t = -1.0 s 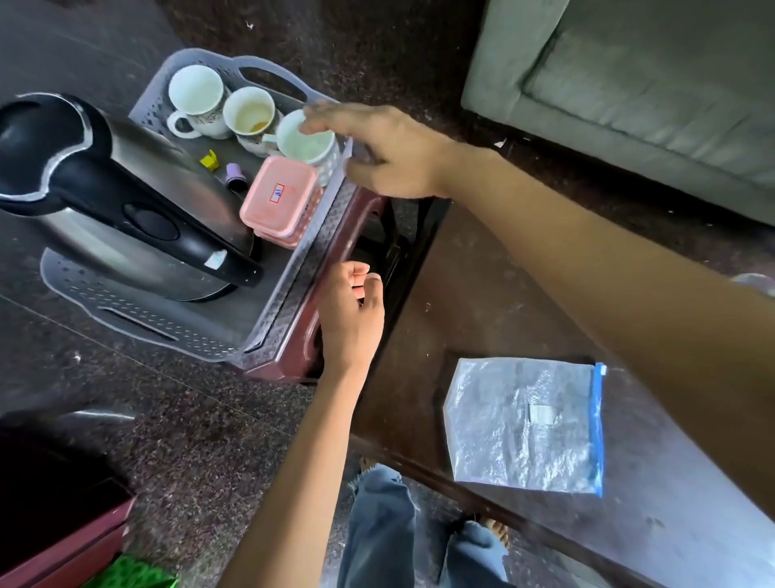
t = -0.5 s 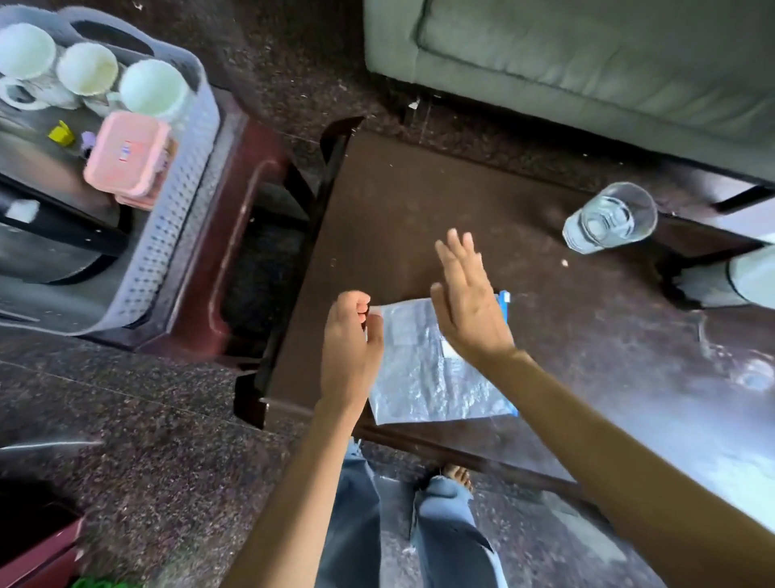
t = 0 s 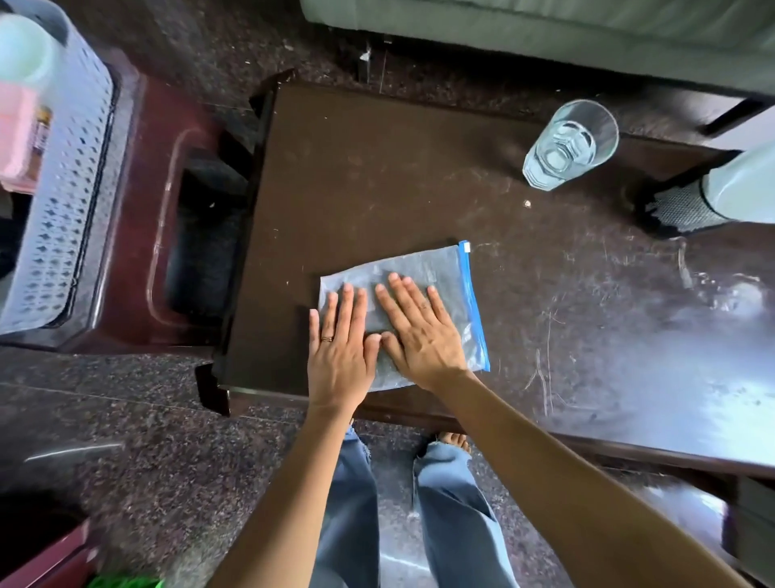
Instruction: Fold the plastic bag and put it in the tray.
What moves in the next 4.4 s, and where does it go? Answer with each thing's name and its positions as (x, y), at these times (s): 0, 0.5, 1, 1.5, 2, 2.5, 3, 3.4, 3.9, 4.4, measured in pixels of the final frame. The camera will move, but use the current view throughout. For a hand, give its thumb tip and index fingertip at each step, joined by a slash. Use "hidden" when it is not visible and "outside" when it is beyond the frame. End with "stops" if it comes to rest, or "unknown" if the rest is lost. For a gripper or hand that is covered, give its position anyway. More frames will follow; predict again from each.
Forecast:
clear plastic bag with blue zipper: (403, 315) (397, 317) (407, 324) (450, 303) (453, 313) (451, 318) (448, 298) (342, 232) outside outside
left hand: (372, 329)/(353, 296) (369, 329)/(329, 295) (350, 301)/(352, 306) (449, 297)/(432, 262) (466, 320)/(446, 283) (463, 328)/(462, 291) (429, 294)/(415, 264) (307, 184)/(317, 188) outside outside
right hand: (387, 330)/(387, 288) (428, 309)/(445, 269) (427, 324)/(421, 303) (480, 285)/(446, 297) (491, 317)/(485, 326) (480, 327)/(494, 326) (479, 304)/(492, 320) (380, 231)/(388, 234) (142, 70)/(136, 45) (19, 47)/(20, 38)

